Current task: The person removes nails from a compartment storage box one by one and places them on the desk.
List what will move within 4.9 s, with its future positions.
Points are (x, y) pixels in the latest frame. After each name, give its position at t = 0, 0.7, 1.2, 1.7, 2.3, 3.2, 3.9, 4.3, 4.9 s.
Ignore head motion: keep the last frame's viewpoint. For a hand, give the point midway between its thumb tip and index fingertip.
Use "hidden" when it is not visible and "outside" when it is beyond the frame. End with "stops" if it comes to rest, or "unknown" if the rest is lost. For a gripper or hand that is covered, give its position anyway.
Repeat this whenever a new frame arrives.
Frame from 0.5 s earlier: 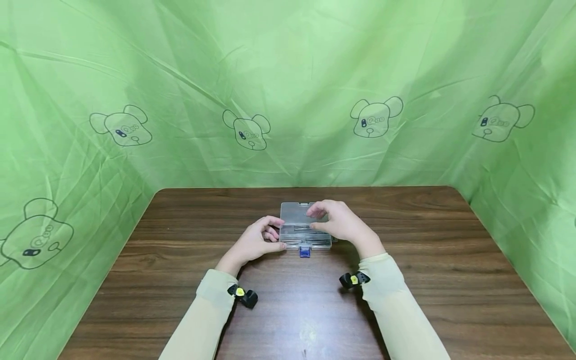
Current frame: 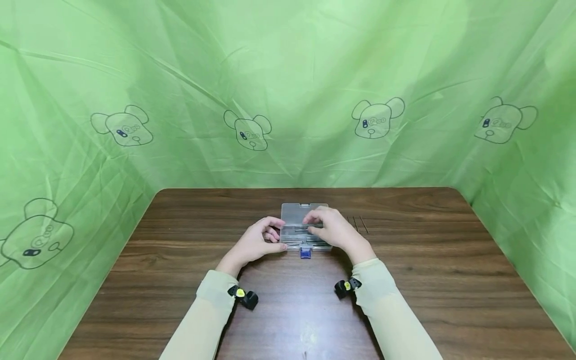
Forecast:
thin steel nail: hidden hidden hidden hidden hidden hidden (308, 225) (309, 218) (313, 214)
right hand: (305, 229) (304, 232) (307, 231) (305, 233) (307, 235) (310, 236) (308, 229) (309, 222) (315, 218)

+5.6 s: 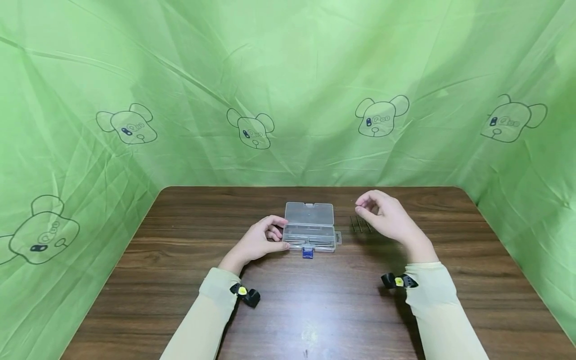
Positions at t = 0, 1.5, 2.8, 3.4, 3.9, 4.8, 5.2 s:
thin steel nail: (356, 206) (374, 222) stops
right hand: (357, 208) (377, 224) (376, 225) (368, 213) (348, 218) (313, 228) (313, 231)

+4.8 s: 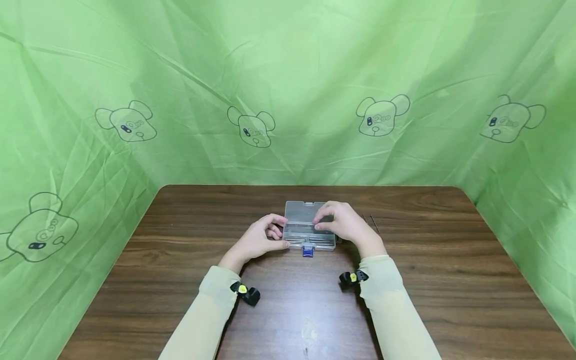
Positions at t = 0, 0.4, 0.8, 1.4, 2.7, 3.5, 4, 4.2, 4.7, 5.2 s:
thin steel nail: hidden hidden hidden hidden (314, 229) (314, 226) (315, 223) (317, 221) (332, 210) (363, 204)
right hand: (313, 227) (313, 230) (312, 233) (312, 232) (313, 233) (313, 229) (315, 225) (316, 224) (332, 215) (366, 208)

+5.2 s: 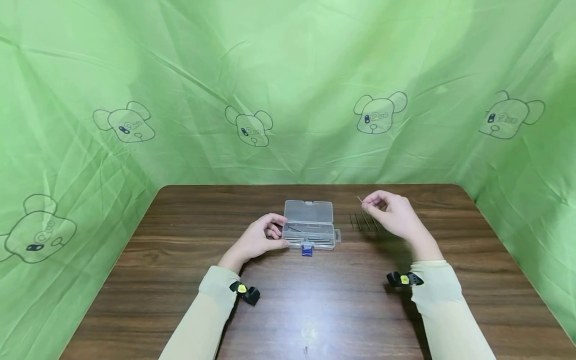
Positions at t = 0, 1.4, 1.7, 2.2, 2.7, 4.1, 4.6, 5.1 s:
thin steel nail: (362, 202) (381, 219) (381, 221) (382, 221) (382, 222) hidden (383, 223) (383, 223)
right hand: (364, 206) (383, 222) (383, 223) (384, 223) (384, 223) (320, 213) (299, 222) (296, 231)

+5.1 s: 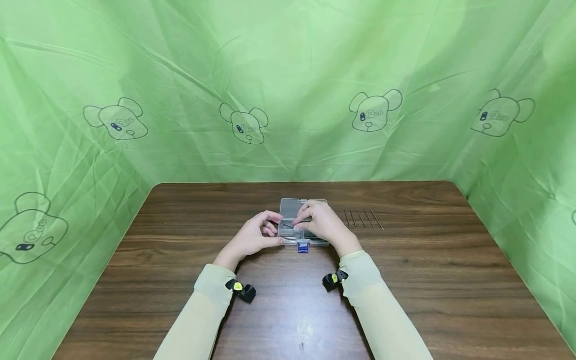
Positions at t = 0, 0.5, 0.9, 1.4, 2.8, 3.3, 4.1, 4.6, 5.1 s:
thin steel nail: (292, 226) (294, 225) (294, 225) (295, 224) (298, 219) (307, 211) (325, 205) (353, 200) (384, 207)
right hand: (292, 228) (293, 227) (293, 229) (294, 229) (298, 223) (306, 215) (325, 207) (355, 203) (386, 211)

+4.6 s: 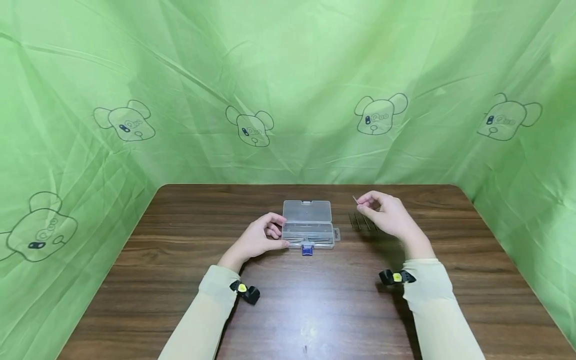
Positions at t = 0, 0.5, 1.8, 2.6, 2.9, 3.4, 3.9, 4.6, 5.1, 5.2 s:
thin steel nail: (357, 202) (388, 209) (389, 222) stops
right hand: (359, 206) (390, 214) (392, 223) (391, 223) (392, 220) (387, 214) (352, 210) (309, 223) (308, 232) (308, 232)

